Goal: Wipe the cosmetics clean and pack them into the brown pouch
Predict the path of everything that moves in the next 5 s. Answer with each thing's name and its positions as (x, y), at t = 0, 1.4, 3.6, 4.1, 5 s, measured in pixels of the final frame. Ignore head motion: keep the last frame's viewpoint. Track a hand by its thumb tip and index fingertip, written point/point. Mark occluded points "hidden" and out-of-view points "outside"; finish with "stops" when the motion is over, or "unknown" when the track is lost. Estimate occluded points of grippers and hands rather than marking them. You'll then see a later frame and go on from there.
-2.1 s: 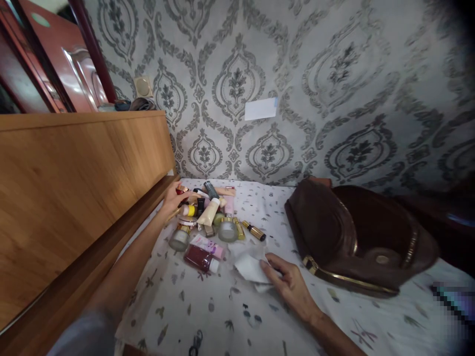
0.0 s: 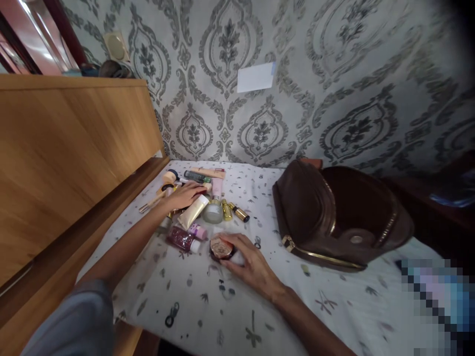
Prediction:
red jar with rose-gold lid: (221, 248) (221, 249) (223, 247) (229, 246) (234, 243)
frosted jar with gold lid: (164, 225) (164, 225) hidden (151, 228) (151, 228)
cream-colored tube: (194, 211) hidden (206, 210) stops
left hand: (200, 196)/(207, 190) (227, 228)/(231, 214) unknown
right hand: (222, 259)/(218, 238) (222, 261)/(219, 239) (223, 259)/(221, 237) (229, 257)/(227, 234) (229, 254)/(234, 224)

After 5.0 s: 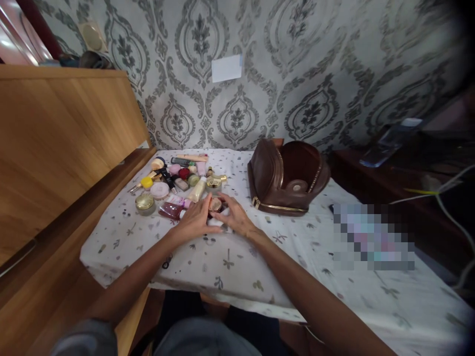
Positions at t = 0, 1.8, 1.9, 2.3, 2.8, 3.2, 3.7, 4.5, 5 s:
red jar with rose-gold lid: (216, 206) hidden hidden (230, 223) (229, 214) (234, 212) (228, 211) (234, 210) (224, 209)
white wipe: (215, 222) (222, 221) (223, 223) (217, 221) (207, 215) (219, 227) (213, 225) (220, 206) (207, 204)
left hand: (221, 228)/(213, 193) (223, 219)/(224, 205) (229, 220)/(223, 208) (226, 206)/(219, 211) (214, 208)/(217, 199) (227, 213)/(227, 198) (219, 203)/(216, 208) (229, 207)/(229, 198) (214, 197)/(216, 199)
right hand: (212, 213)/(215, 193) (216, 226)/(217, 214) (220, 234)/(222, 218) (217, 228)/(223, 221) (221, 222)/(226, 203) (225, 219)/(228, 204) (221, 229)/(218, 215) (223, 216)/(238, 206) (226, 214)/(230, 210)

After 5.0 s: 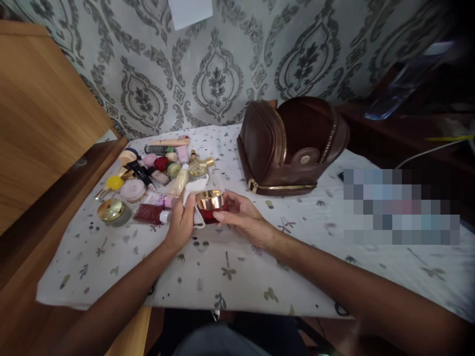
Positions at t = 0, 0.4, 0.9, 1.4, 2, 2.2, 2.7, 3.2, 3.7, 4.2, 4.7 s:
red jar with rose-gold lid: (210, 206) (221, 213) (212, 218) (213, 202) (209, 206) (212, 205) (222, 196) (221, 196) (225, 197) stops
white wipe: (194, 196) (213, 211) (191, 199) (190, 205) (185, 209) (184, 211) (196, 202) (200, 185) (209, 196) (201, 198) (205, 197)
left hand: (194, 192)/(200, 192) (221, 213)/(214, 191) (203, 193)/(207, 201) (192, 190)/(202, 183) unknown
right hand: (212, 214)/(219, 205) (214, 223)/(219, 207) (212, 229)/(208, 211) (217, 204)/(215, 184) (216, 209)/(209, 195) (220, 204)/(210, 196) (231, 189)/(214, 191) (226, 194)/(219, 188) (229, 187)/(220, 185) (232, 184)/(218, 187) (233, 182)/(220, 189)

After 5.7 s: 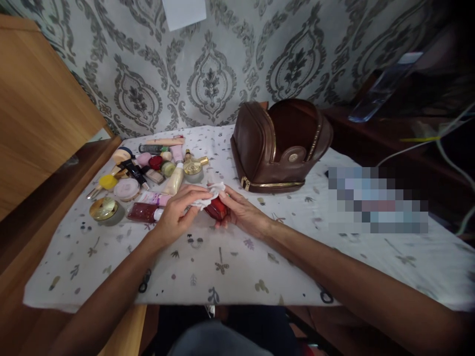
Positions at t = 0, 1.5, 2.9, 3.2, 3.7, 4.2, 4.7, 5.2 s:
red jar with rose-gold lid: (217, 207) (211, 206) (212, 205) (214, 203) (216, 200) (222, 200) (223, 192) (218, 197)
white wipe: (209, 195) (195, 195) (198, 199) (201, 198) (204, 199) (211, 202) (219, 202) (202, 194)
left hand: (199, 203)/(215, 198) (192, 203)/(198, 200) (193, 204)/(212, 195) (195, 204)/(213, 194) (195, 205)/(214, 195) (202, 208)/(222, 199) (210, 214)/(231, 202) (196, 204)/(211, 187)
right hand: (216, 191)/(209, 191) (215, 202)/(208, 195) (211, 204)/(215, 196) (216, 206)/(211, 184) (216, 203)/(217, 189) (217, 191)/(217, 189) (225, 179)/(223, 192) (224, 184)/(219, 195)

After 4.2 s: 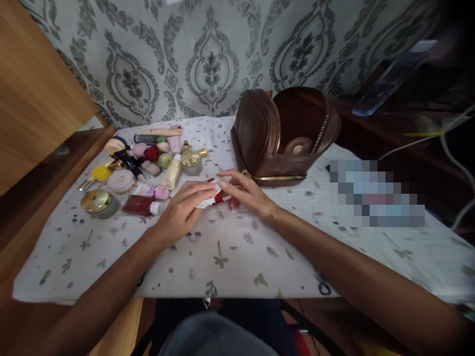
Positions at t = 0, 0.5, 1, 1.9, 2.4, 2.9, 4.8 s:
red jar with rose-gold lid: (221, 193) (223, 185) (218, 190) (210, 188) (209, 190) (220, 188) hidden
white wipe: (210, 195) (220, 195) (202, 187) (190, 190) (195, 207) (192, 195) (216, 206)
left hand: (200, 201)/(223, 192) (209, 208)/(233, 195) (194, 197)/(210, 179) (194, 193)/(200, 181) (198, 188)/(205, 187) (198, 182)/(202, 185) (212, 210)/(222, 208)
right hand: (217, 183)/(217, 182) (225, 171)/(223, 184) (225, 176)/(219, 188) (215, 201)/(213, 179) (211, 205)/(217, 168) (208, 204)/(214, 175) (267, 101)/(271, 102)

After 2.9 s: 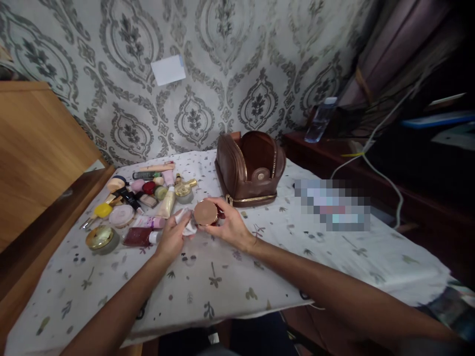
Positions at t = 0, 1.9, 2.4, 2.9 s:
white wipe: (186, 222) (207, 229) (209, 230) hidden
left hand: (190, 209)/(194, 212) (203, 233)/(212, 230) (205, 233)/(215, 229) (208, 197)/(210, 191)
right hand: (199, 227)/(202, 202) (236, 143)/(240, 143) unknown

